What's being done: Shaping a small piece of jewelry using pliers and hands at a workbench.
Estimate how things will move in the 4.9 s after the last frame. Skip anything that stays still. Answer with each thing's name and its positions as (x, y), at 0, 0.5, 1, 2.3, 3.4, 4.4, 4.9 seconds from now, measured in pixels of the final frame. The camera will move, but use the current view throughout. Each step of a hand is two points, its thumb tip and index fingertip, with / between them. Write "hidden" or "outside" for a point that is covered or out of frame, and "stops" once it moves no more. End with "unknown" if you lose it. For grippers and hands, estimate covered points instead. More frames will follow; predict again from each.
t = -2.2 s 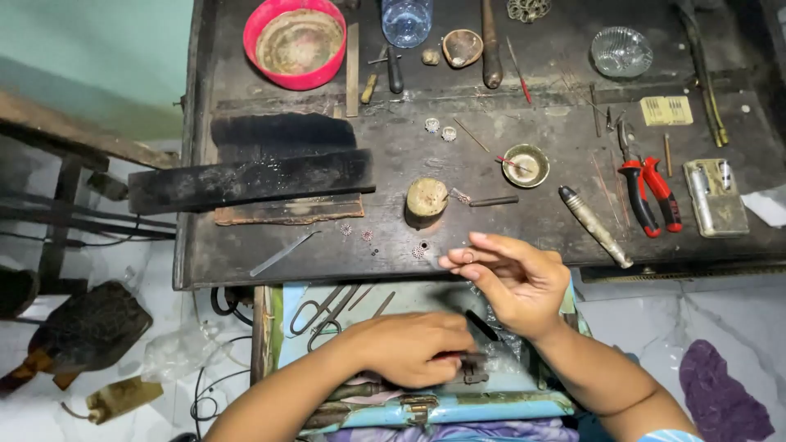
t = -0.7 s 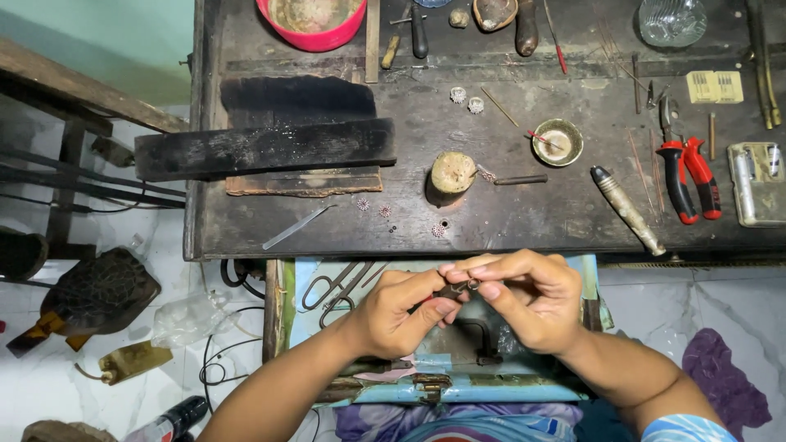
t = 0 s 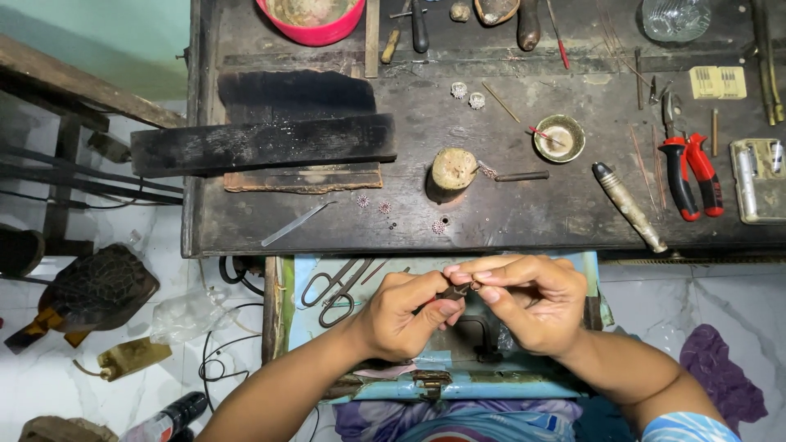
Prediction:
small red-handled pliers: (451, 292) (449, 291) (448, 291) (446, 294) (444, 276) (444, 287) (446, 289)
small metal jewelry ring: (474, 285) (471, 282) (469, 283) (472, 286) (472, 268) (471, 280) (472, 283)
left hand: (458, 294)/(451, 318) (456, 294)/(452, 319) (456, 297)/(452, 316) (453, 298)/(446, 317) (450, 277)/(453, 285) (452, 290)/(447, 299) (456, 291)/(448, 308)
right hand: (479, 290)/(475, 285) (474, 287)/(472, 283) (475, 286)/(478, 278) (479, 288)/(474, 285) (484, 270)/(485, 268) (460, 288)/(471, 270) (465, 289)/(472, 278)

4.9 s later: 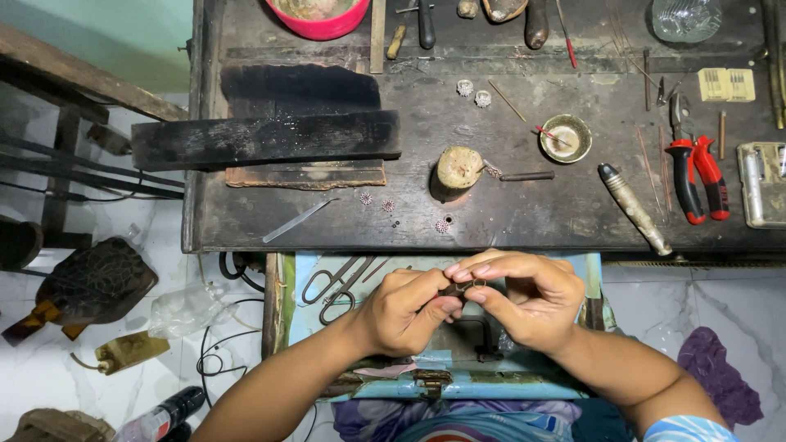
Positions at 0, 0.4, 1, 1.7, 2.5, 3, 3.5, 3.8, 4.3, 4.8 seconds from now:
small metal jewelry ring: (476, 284) (477, 282) (476, 284) (478, 287) (478, 283) (478, 284) (480, 284) (475, 285) (473, 279) (476, 262)
left hand: (460, 292)/(451, 308) (458, 292)/(449, 309) (459, 294)/(450, 312) (458, 296)/(451, 314) (459, 293)/(455, 313) (454, 293)/(446, 314) (456, 294)/(448, 317) (459, 293)/(452, 310) (458, 289)/(455, 303) (456, 284)/(462, 295)
right hand: (469, 290)/(477, 279) (471, 291)/(478, 279) (471, 287)/(480, 281) (484, 287)/(481, 282) (482, 281)/(476, 278) (489, 282)/(475, 280) (488, 290)/(475, 273) (481, 285)/(472, 278) (480, 284)/(483, 280) (483, 265)/(484, 258)

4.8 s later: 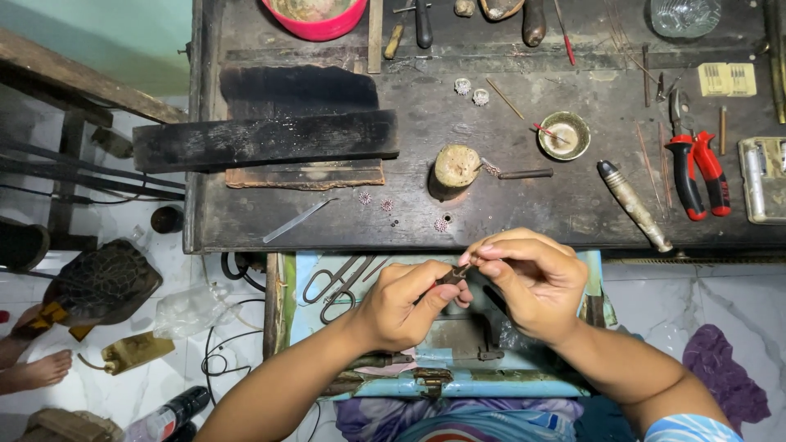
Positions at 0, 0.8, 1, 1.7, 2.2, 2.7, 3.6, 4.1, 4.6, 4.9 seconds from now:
small metal jewelry ring: (474, 260) (471, 267) (470, 267) (472, 277) stops
left hand: (454, 282)/(460, 293) (452, 283)/(455, 301) (451, 282)/(454, 302) (453, 292)/(447, 317) (454, 291)/(448, 318) (455, 293)/(449, 318) stops
right hand: (480, 263)/(482, 256) (472, 269)/(479, 265) (472, 268)/(476, 265) (474, 280)/(474, 275) (473, 282)/(477, 281) (472, 289)/(475, 270) (466, 283)/(474, 277) stops

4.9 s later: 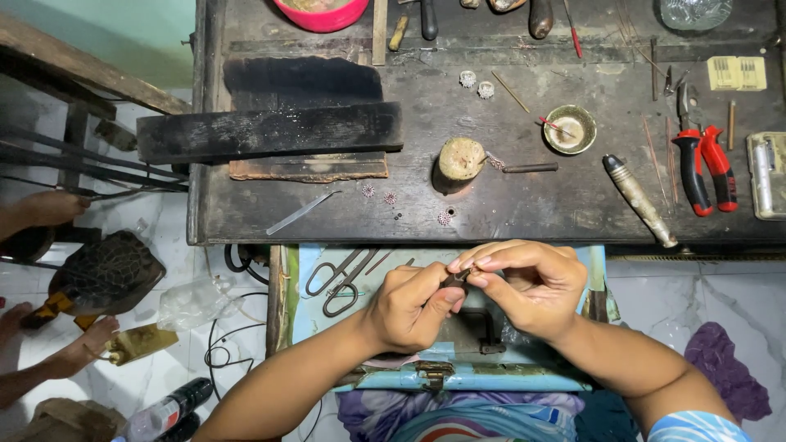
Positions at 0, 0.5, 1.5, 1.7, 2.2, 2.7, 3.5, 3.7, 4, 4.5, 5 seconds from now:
left hand: (457, 283)/(452, 305) (460, 277)/(455, 291) (453, 288)/(446, 290) (451, 288)/(446, 289) (452, 284)/(452, 282) (454, 288)/(455, 283) (453, 287)/(449, 293) (454, 290)/(447, 300) (456, 287)/(450, 294) (461, 289)/(459, 294) (461, 288)/(456, 297)

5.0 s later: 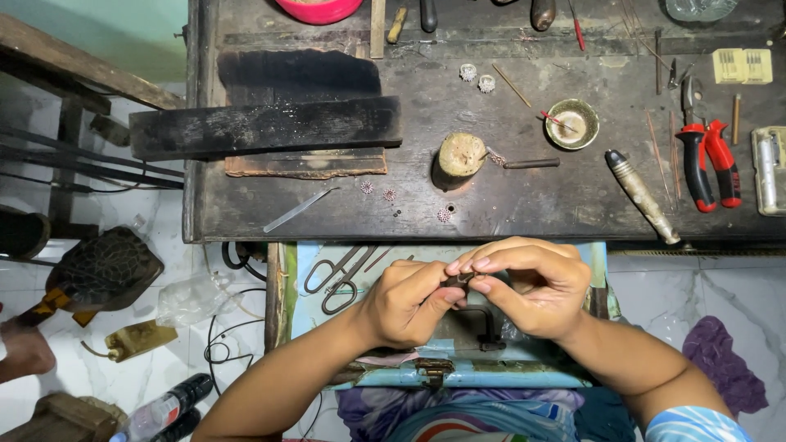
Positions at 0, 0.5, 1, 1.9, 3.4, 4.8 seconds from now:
small red-handled pliers: (452, 282) (451, 281) (450, 280) (450, 281) (444, 267) (448, 267)
small metal jewelry ring: (472, 274) (471, 271) (470, 272) (469, 273) (471, 252) (469, 259)
left hand: (461, 286)/(455, 295) (455, 285)/(452, 304) (456, 283)/(451, 296) (456, 284)/(450, 299) (451, 269)/(463, 273) (451, 271)/(456, 278)
right hand: (468, 280)/(476, 271) (468, 278)/(476, 269) (472, 278)/(481, 262) (468, 277)/(474, 269) (476, 254)/(487, 237) (470, 261)/(483, 248)

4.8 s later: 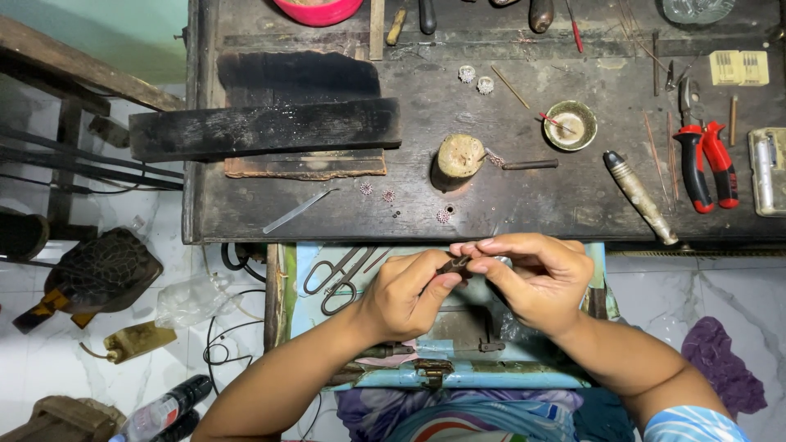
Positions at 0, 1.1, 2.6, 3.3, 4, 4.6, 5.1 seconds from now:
small red-handled pliers: (447, 268) (444, 302) hidden hidden (417, 258) (484, 258) (515, 251)
small metal jewelry ring: (468, 259) (462, 306) (459, 318) (461, 316) (466, 232) hidden hidden
left hand: (450, 272)/(455, 278) (459, 291)/(448, 298) (449, 275)/(429, 294) (451, 282)/(432, 292) (446, 274)/(425, 240) (485, 270)/(492, 232) (518, 278)/(520, 228)
right hand: (469, 261)/(482, 248) (453, 304)/(463, 304) (455, 313)/(464, 317) (450, 316)/(453, 308) (481, 239)/(491, 218) (531, 231)/(535, 218) (577, 224)/(578, 206)

